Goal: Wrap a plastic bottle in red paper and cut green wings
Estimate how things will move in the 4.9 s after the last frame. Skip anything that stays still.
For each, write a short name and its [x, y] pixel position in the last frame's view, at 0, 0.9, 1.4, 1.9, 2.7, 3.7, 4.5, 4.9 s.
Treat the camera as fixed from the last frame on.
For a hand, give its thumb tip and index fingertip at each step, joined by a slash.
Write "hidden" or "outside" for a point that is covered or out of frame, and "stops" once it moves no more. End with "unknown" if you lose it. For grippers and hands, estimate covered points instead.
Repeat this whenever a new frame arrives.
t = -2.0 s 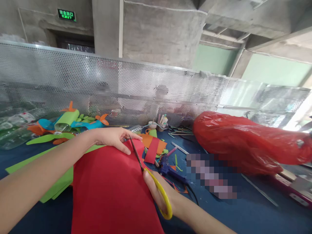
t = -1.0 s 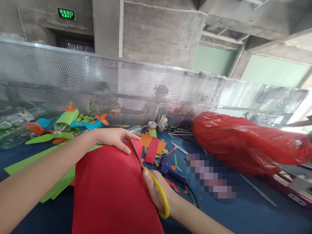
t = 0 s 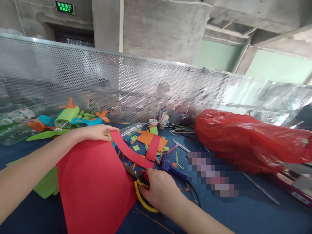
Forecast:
large red paper sheet: [95, 185] [97, 192] [97, 192] [97, 192] [95, 193] [96, 170] [119, 180] [129, 178]
scissors with yellow and red handles: [139, 185] [144, 189] stops
red paper strip: [129, 153] [139, 133] [131, 133] [133, 146] [158, 143] [153, 144] stops
left hand: [111, 140]/[120, 130] [132, 118]/[137, 111] [125, 118]/[131, 111] [124, 119]/[128, 113] [108, 160]/[112, 142] [97, 125]/[98, 124] [112, 140]/[115, 144] [108, 139]/[111, 137]
right hand: [143, 183]/[147, 182] [144, 168]/[138, 156] [149, 157]/[145, 148] [142, 165]/[136, 166] [159, 148]/[159, 140] [131, 170]/[130, 165] [140, 162]/[141, 156] [146, 154]/[149, 154]

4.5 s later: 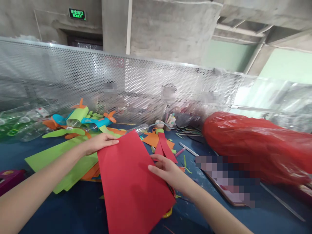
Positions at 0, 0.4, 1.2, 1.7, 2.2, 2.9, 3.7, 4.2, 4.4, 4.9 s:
large red paper sheet: [133, 182] [143, 180] [140, 177] [148, 166] [153, 159] [144, 163] [160, 169] [162, 165] [160, 166] [158, 169]
clear plastic bottle: [140, 129] [140, 129] [140, 129] [122, 138] [131, 133] [117, 141] [133, 145] [135, 146] [134, 145] [133, 143]
left hand: [121, 141]/[123, 144] [117, 140]/[120, 138] [116, 141]/[121, 135] [119, 134]/[120, 134] [130, 134]/[129, 131] [121, 133]/[124, 136] [133, 141]/[130, 133] [134, 148]/[132, 132] [134, 147]/[131, 133] [133, 147]/[134, 136]
right hand: [149, 164]/[149, 159] [155, 156]/[158, 157] [155, 155]/[157, 155] unknown

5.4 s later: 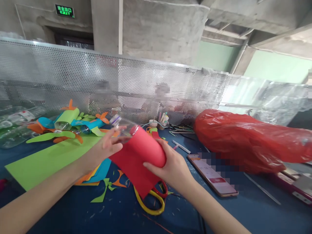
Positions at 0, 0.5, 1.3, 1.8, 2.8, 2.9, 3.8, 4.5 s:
large red paper sheet: [140, 155] [147, 144] [133, 153] [129, 158] [131, 166] [131, 169] [135, 160] [132, 158]
clear plastic bottle: [137, 139] [140, 138] [126, 146] [124, 153] [127, 159] [128, 162] [132, 154] [128, 150]
left hand: [124, 142]/[127, 128] [151, 190]/[133, 144] [139, 159]/[137, 142] [128, 145]/[128, 144] [136, 159]/[133, 142] [136, 157]/[131, 141] [141, 169]/[134, 149] [133, 155]/[125, 141]
right hand: [146, 162]/[153, 140] [143, 160]/[157, 136] [133, 175]/[143, 150] [153, 148]/[147, 149] [139, 166]/[140, 150] [139, 167]/[139, 151] [145, 159]/[144, 155] [142, 170]/[142, 168]

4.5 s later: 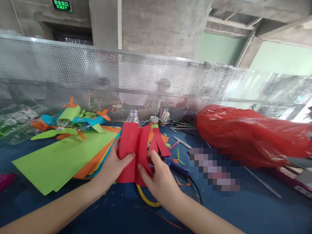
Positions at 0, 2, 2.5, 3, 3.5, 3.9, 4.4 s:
large red paper sheet: [133, 153] [142, 166] [143, 166] [141, 165] [140, 164] [144, 170] [147, 174]
clear plastic bottle: [129, 146] [143, 158] [145, 158] [144, 158] [143, 159] [145, 162] [149, 164]
left hand: [134, 150]/[126, 137] [147, 181]/[139, 142] [151, 180]/[143, 140] [151, 180]/[146, 141] [147, 180]/[145, 143] [152, 179]/[144, 141] [160, 202]/[143, 145]
right hand: [143, 164]/[143, 163] [146, 155]/[150, 138] [144, 162]/[155, 140] [145, 159]/[153, 148] [145, 154]/[158, 146] [148, 149]/[158, 134] [150, 150]/[157, 133]

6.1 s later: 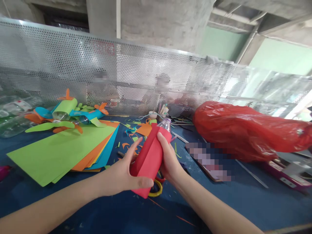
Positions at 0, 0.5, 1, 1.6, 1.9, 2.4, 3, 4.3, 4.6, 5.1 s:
large red paper sheet: [150, 159] [148, 158] [148, 151] [144, 156] [145, 158] [149, 161] [148, 161] [146, 164] [142, 169] [143, 169]
clear plastic bottle: [152, 153] [152, 151] [152, 146] [147, 150] [148, 153] [152, 156] [150, 157] [148, 159] [145, 162] [146, 162]
left hand: [153, 179]/[139, 139] [148, 173]/[141, 140] [145, 171]/[150, 145] [143, 164]/[144, 141] [142, 166]/[145, 144] [145, 157]/[139, 142] [153, 174]/[147, 142] [142, 154]/[143, 146] [143, 166]/[148, 159] [147, 178]/[150, 153]
right hand: [158, 131]/[152, 134] [154, 138]/[152, 136] [154, 140]/[151, 134] [154, 139]/[152, 132] [152, 137]/[153, 133] [156, 133]/[154, 134] [158, 132]/[152, 136] [157, 131]/[149, 134] [154, 135]/[146, 139] [155, 139]/[150, 138]

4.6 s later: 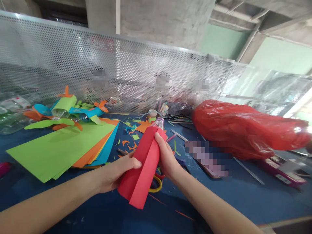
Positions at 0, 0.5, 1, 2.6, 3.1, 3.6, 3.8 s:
large red paper sheet: [143, 166] [144, 166] [144, 164] [141, 146] [150, 145] [142, 148] [141, 150]
clear plastic bottle: [145, 159] [147, 158] [147, 157] [143, 140] [155, 139] [146, 143] [144, 145]
left hand: [144, 162]/[148, 156] [148, 174]/[150, 150] [147, 182]/[151, 154] [145, 161]/[137, 128] [139, 161]/[139, 132] [137, 146]/[138, 139] [139, 158]/[142, 149]
right hand: [155, 132]/[147, 136] [155, 136]/[151, 135] [155, 135]/[151, 134] [146, 140]/[143, 132] [138, 151]/[138, 142] [144, 140]/[140, 139] [143, 140]/[137, 141]

